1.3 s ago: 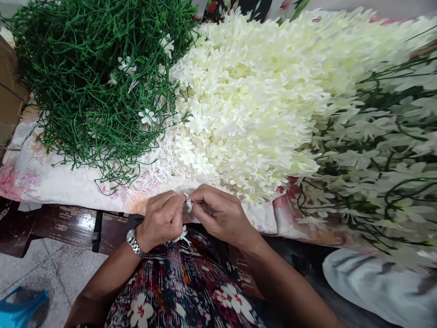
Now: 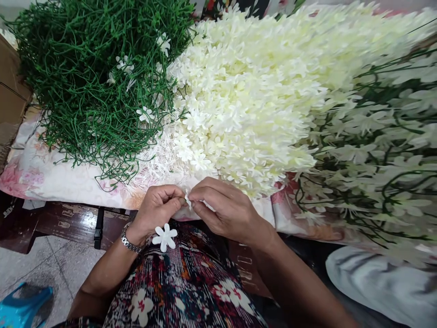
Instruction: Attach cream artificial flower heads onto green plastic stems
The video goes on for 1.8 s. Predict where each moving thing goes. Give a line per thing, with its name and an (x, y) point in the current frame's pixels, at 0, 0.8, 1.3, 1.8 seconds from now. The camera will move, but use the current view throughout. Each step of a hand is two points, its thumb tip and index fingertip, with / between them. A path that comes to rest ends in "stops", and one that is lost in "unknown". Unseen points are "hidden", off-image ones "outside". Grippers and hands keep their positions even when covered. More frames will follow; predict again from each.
green stem sprig with cream flowers: (172, 225) (195, 216) hidden hidden
left hand: (186, 199)/(183, 207) (201, 184)/(196, 190) (192, 197)/(198, 191) (165, 191)/(170, 185)
right hand: (196, 201)/(191, 202) (212, 231)/(205, 226) unknown

